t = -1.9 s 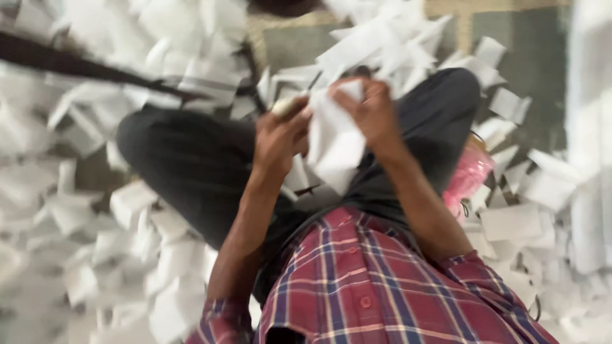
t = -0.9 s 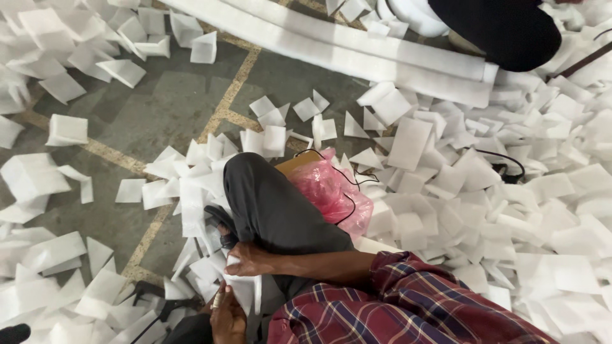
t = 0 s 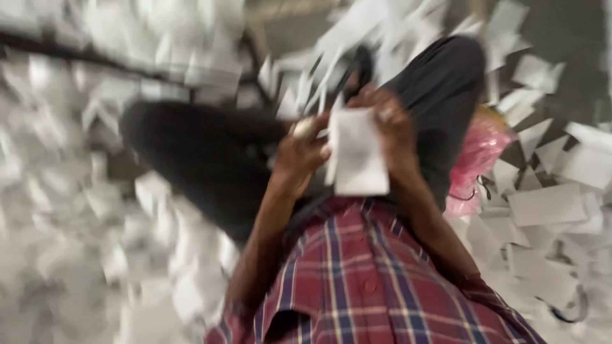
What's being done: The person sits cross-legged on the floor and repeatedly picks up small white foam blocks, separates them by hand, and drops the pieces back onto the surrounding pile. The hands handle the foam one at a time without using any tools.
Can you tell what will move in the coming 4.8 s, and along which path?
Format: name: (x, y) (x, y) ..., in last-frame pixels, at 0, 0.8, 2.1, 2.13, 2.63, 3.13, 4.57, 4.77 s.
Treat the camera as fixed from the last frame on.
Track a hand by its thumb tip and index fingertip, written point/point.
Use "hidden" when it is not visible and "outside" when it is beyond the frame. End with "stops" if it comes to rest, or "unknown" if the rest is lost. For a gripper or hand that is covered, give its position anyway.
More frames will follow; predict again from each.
white folded foam corner piece: (358, 151) (340, 145) (354, 122) (354, 122) (355, 123) (338, 114) (295, 11) (308, 41)
left hand: (330, 152)/(325, 119) (312, 136)/(324, 126) (331, 136)/(317, 103) (330, 137)/(317, 104) (335, 140)/(322, 111) (271, 152)/(301, 95) (281, 23)/outside (297, 50)/(281, 28)
right hand: (374, 114)/(365, 103) (369, 120)/(370, 90) (346, 126)/(360, 91) (345, 125)/(360, 94) (343, 125)/(352, 99) (334, 113)/(337, 88) unknown

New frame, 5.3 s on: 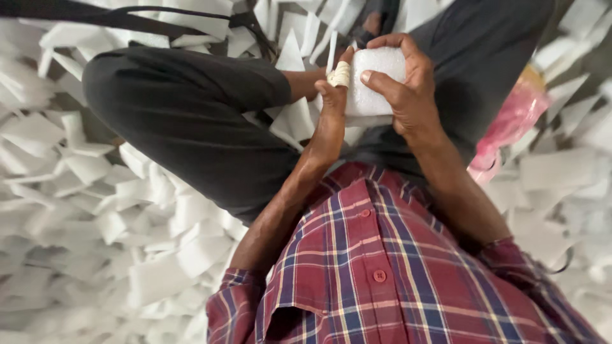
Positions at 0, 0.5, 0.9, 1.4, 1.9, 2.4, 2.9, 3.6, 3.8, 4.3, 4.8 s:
white folded foam corner piece: (375, 84) (361, 130) (363, 116) (315, 62) (320, 65) (378, 119) (380, 125) hidden hidden hidden hidden
left hand: (318, 90)/(346, 55) (291, 142)/(332, 93) (298, 130)/(323, 90) (236, 104)/(273, 57) (276, 94)/(286, 55) (341, 136)/(351, 99) (344, 143)/(333, 107) (253, 94)/(242, 64) (274, 37)/(278, 31) (313, 50)/(316, 54) (332, 63)/(319, 50)
right hand: (365, 79)/(372, 51) (385, 119)/(374, 91) (373, 110)/(386, 80) (352, 93)/(336, 100) (346, 106)/(329, 122) (399, 137)/(429, 92) (410, 106)/(418, 75) (451, 15)/outside (438, 11)/outside (401, 9)/outside (353, 14)/outside

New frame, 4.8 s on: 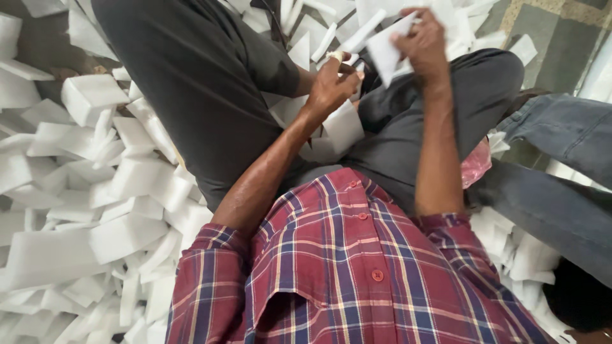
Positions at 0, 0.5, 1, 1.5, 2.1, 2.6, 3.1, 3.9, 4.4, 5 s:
small white foam wedge: (388, 48) (356, 60) (309, 29) (316, 41) (326, 56) (332, 43) hidden hidden hidden hidden
white foam triangle: hidden hidden hidden hidden hidden (396, 15) (335, 22) (305, 27) (299, 33) (320, 61)
left hand: (361, 70)/(349, 55) (358, 71)/(343, 51) (293, 16)/(317, 25) (304, 27)/(324, 43) (322, 39)/(326, 56) (336, 39)/(331, 48) (345, 35)/(348, 24) (315, 43)/(316, 31) (305, 29)/(304, 21) (309, 37)/(332, 51)
right hand: (392, 36)/(400, 16) (364, 53)/(355, 53) (375, 33)/(377, 25) (360, 41)/(355, 33) (361, 78)/(358, 57) (413, 21)/(416, 14) (355, 44)/(352, 45) (329, 53)/(328, 54) (394, 56)/(394, 58) (514, 62)/(515, 68)

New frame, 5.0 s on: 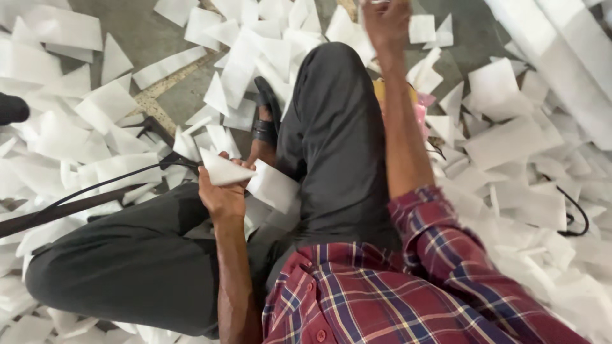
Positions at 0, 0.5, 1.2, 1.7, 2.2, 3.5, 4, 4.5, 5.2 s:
white foam triangle: (223, 170) (219, 160) (250, 142) (228, 141) (226, 148) (222, 146) (210, 151) (219, 148) (195, 165)
white folded foam rectangle: hidden hidden (271, 74) (264, 120) (258, 125) (244, 119) (263, 120) (246, 133) (238, 125)
left hand: (199, 169)/(224, 156) (194, 160)/(222, 145) (232, 143)/(253, 136) (240, 138)/(235, 135) (242, 139)/(240, 141) (205, 160)/(209, 130) (221, 145)/(225, 138) (231, 145)/(220, 141) (219, 155)/(220, 142)
right hand: outside (339, 32)/(344, 7) (271, 69)/(267, 54) (270, 105)/(269, 101) (271, 65)/(274, 60) (252, 126)/(232, 88) (258, 112)/(249, 97) (256, 114)/(257, 109) (245, 106)/(246, 105)

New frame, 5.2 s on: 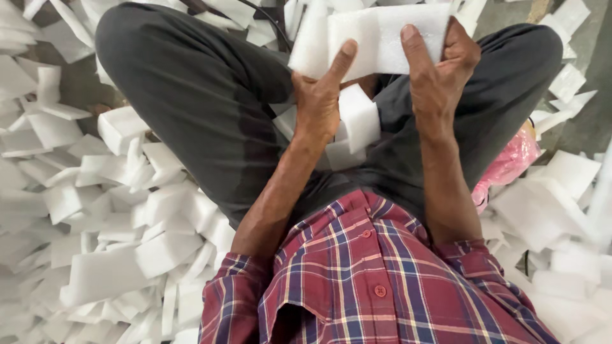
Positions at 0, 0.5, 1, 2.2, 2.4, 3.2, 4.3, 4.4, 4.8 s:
white foam triangle: (310, 43) outside hidden (303, 12) (304, 9) outside (362, 43) (366, 56) (338, 22)
white folded foam rectangle: (387, 40) outside outside (356, 19) (361, 12) outside (402, 50) (396, 69) (418, 50)
left hand: (348, 53)/(347, 43) outside outside (301, 13)/(338, 4) (307, 14)/(336, 1) outside (367, 42)/(362, 28) (365, 55)/(376, 43) (362, 47)/(358, 16)
right hand: (412, 29)/(412, 29) outside outside (386, 26)/outside (400, 27)/outside (427, 2)/outside (452, 40)/(419, 27) (430, 46)/(399, 33) (424, 49)/(443, 18)

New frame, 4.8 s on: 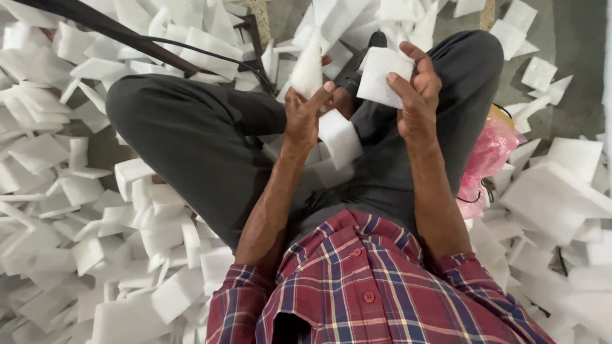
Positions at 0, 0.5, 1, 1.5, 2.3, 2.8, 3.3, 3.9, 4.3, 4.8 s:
white foam triangle: (308, 69) (334, 79) (347, 89) (347, 89) (313, 86) outside (303, 27) (324, 72) stops
white folded foam rectangle: (385, 76) (370, 84) (376, 85) (376, 87) (345, 88) outside outside (346, 72) stops
left hand: (332, 85)/(325, 60) (325, 86)/(334, 68) (342, 98)/(340, 63) (345, 101)/(341, 65) (319, 99)/(298, 56) (223, 4)/outside outside (303, 73)/(317, 46) (310, 85)/(319, 51) (327, 96)/(320, 58)
right hand: (389, 76)/(402, 45) (370, 85)/(392, 48) (379, 83)/(396, 47) (379, 84)/(394, 49) (337, 90)/(354, 48) outside unknown

